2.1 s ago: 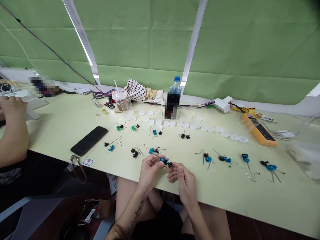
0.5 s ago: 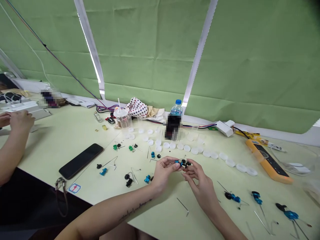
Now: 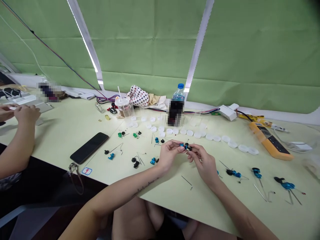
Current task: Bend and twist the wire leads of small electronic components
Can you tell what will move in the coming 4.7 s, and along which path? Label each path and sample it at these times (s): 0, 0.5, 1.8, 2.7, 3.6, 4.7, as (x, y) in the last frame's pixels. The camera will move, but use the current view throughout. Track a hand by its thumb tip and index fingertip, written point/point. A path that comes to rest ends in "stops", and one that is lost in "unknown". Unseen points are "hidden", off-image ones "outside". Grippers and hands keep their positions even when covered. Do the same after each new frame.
right hand: (192, 151)/(190, 147) (192, 152)/(189, 148) (192, 151)/(194, 142) (192, 151)/(189, 147) (189, 152)/(190, 142) (190, 152)/(188, 148)

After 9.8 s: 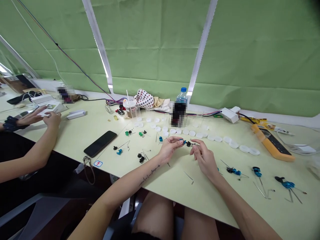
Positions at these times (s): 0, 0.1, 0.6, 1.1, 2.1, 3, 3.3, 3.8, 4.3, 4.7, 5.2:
right hand: (195, 146)/(192, 141) (196, 146)/(193, 141) (190, 149)/(190, 143) (189, 149)/(189, 145) (188, 150)/(189, 145) (189, 149)/(189, 145) (190, 149)/(190, 146) (191, 149)/(190, 142) (190, 151)/(187, 141) stops

